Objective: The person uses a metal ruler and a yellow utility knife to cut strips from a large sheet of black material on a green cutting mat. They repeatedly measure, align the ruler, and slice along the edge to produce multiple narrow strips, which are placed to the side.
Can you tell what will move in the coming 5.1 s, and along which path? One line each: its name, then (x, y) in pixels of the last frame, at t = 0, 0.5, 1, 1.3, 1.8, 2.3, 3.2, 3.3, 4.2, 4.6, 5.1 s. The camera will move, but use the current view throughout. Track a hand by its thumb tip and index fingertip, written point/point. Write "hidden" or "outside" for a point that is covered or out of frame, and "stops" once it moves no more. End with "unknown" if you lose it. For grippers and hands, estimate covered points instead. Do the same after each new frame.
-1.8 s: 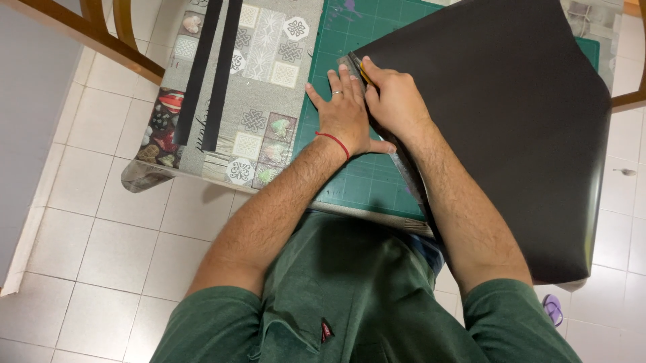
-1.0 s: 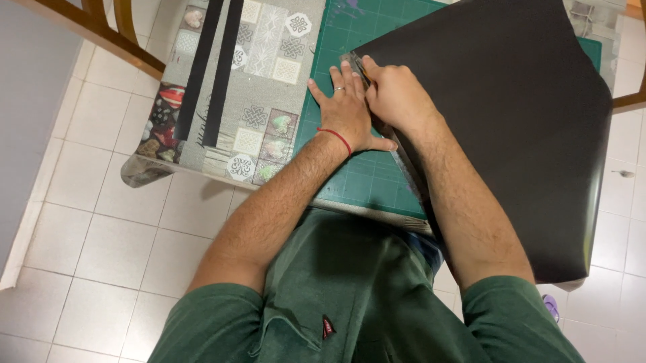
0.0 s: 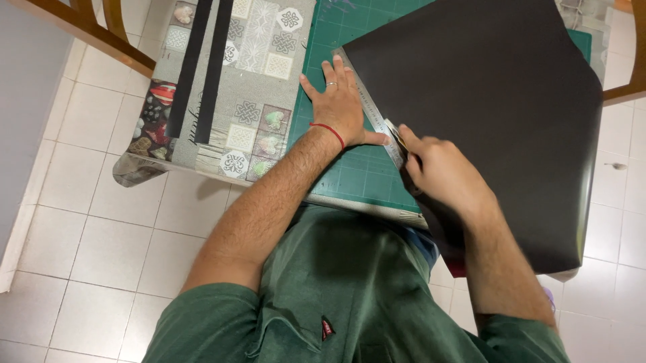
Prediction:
yellow utility knife: (400, 139) (424, 184) (434, 203) (435, 203) (437, 203) (470, 194) (454, 165) (448, 157) (457, 142) (470, 129) (467, 128)
metal ruler: (376, 120) (377, 123) (378, 123) (378, 123) (379, 123) (384, 136) (380, 109) (378, 106) (435, 72) (444, 89) (437, 98)
left hand: (392, 145)/(348, 69) (392, 145)/(347, 69) (391, 145)/(347, 70) (391, 145)/(346, 69) (387, 146)/(347, 72) (391, 154)/(399, 111) (416, 166)/(425, 165) (412, 164)/(418, 160) (432, 212)/(426, 207) (378, 67)/(365, 37) (363, 39)/(348, 23)
right hand: (415, 158)/(400, 130) (438, 206)/(426, 175) (450, 231)/(440, 197) (451, 232)/(440, 197) (453, 232)/(449, 219) (450, 212)/(461, 194) (431, 189)/(451, 167) (427, 184)/(446, 160) (435, 143)/(440, 149) (428, 135)/(450, 133) (429, 135)/(447, 136)

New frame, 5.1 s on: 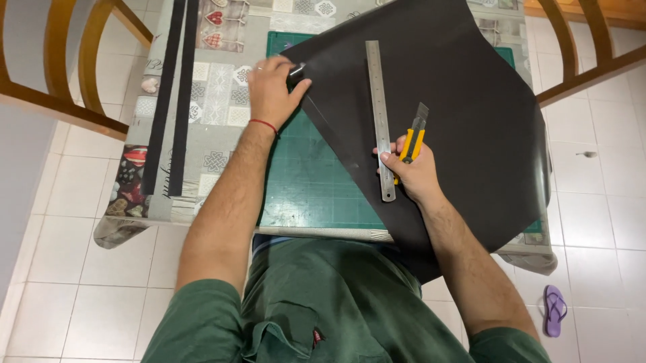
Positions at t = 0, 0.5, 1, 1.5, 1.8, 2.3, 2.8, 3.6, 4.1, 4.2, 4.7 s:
yellow utility knife: (413, 142) (409, 135) (387, 108) (384, 109) (383, 111) (382, 112) (381, 109) (415, 182) (422, 183) (424, 175) (398, 190)
metal ruler: (381, 121) (378, 119) (360, 87) (357, 89) (357, 91) (354, 92) (354, 86) (379, 145) (407, 140) (406, 132) (369, 149)
large black sheet: (424, 126) (428, 126) (414, 110) (416, 111) (417, 112) (415, 111) (417, 106) (409, 102) (403, 94) stops
left hand: (308, 80)/(294, 69) (304, 88)/(253, 35) (297, 86)/(271, 54) (324, 109)/(285, 84) (312, 97)/(292, 79) (305, 50)/(280, 52) (324, 98)/(295, 48) (331, 128)/(317, 75) (318, 111)/(302, 61) (314, 106)/(302, 58) (308, 101)/(302, 58)
right hand: (381, 154)/(397, 152) (379, 147)/(395, 147) (358, 120)/(374, 119) (356, 122)/(369, 118) (356, 124)/(369, 119) (355, 126)/(367, 122) (355, 123)/(367, 118) (394, 196)/(402, 166) (418, 188)/(425, 164) (419, 181)/(426, 158) (391, 196)/(392, 172)

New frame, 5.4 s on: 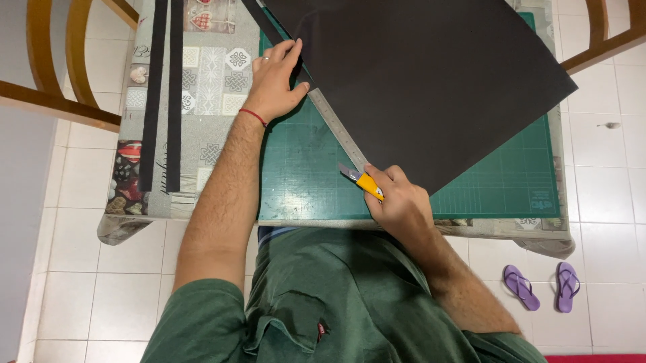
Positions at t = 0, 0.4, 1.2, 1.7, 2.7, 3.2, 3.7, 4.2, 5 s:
yellow utility knife: (367, 185) (369, 184) (413, 206) (422, 224) (420, 213) (417, 210) (418, 213) (421, 211) (415, 212)
metal ruler: (351, 149) (353, 151) (358, 157) (361, 158) stops
large black sheet: (414, 74) (414, 74) (414, 74) (430, 88) (432, 98) stops
left hand: (308, 84)/(300, 42) (313, 89)/(301, 44) (316, 87)/(302, 46) (317, 89)/(317, 88) (334, 109)/(318, 94) stops
right hand: (370, 192)/(369, 166) (370, 191)/(369, 165) (403, 216)/(414, 202) (394, 232)/(418, 220) (404, 224)/(414, 217) (406, 223)/(411, 216) (400, 224)/(412, 217) (400, 223)/(407, 204) (402, 221)/(412, 215)

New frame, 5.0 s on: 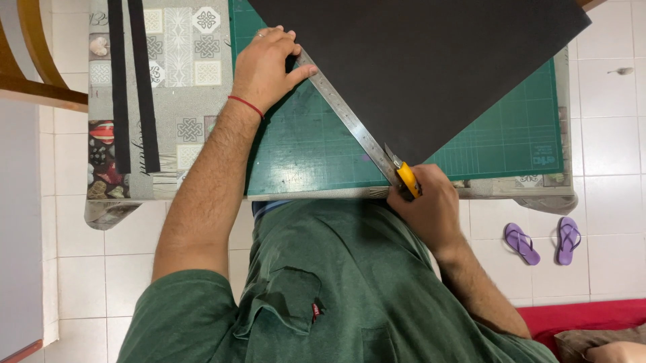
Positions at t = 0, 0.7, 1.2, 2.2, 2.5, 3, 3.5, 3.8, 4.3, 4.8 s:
yellow utility knife: (408, 178) (402, 179) (401, 178) (392, 127) (390, 111) (318, 44) (308, 39) (304, 39) (298, 41) (309, 58)
metal ruler: (350, 120) (350, 120) (349, 119) (332, 101) (329, 97) (330, 98) (329, 98) (329, 98) (330, 104) (328, 103)
left hand: (317, 71)/(298, 56) (317, 71)/(298, 58) (317, 71)/(298, 57) (322, 75)/(295, 41) (341, 116)/(293, 45) (342, 117)/(288, 40) (343, 117)/(290, 41) (343, 117)/(290, 40) (340, 121)/(291, 44) (332, 118)/(288, 45)
right hand: (395, 189)/(405, 181) (393, 190)/(407, 191) (393, 190)/(406, 192) (379, 140)/(403, 124) (386, 121)/(397, 105) (314, 55)/(310, 23) (308, 51)/(302, 24) (306, 52)/(298, 25) (304, 54)/(294, 33) (309, 69)/(301, 48)

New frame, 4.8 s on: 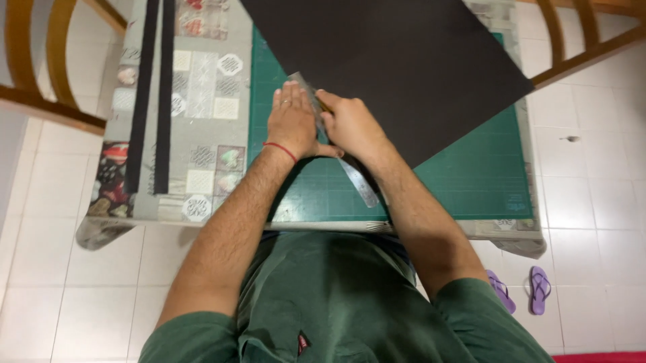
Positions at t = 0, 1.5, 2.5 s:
yellow utility knife: (322, 104) (385, 208) (332, 105)
right hand: (322, 113)/(316, 95) (389, 222)/(382, 194) (340, 122)/(332, 96)

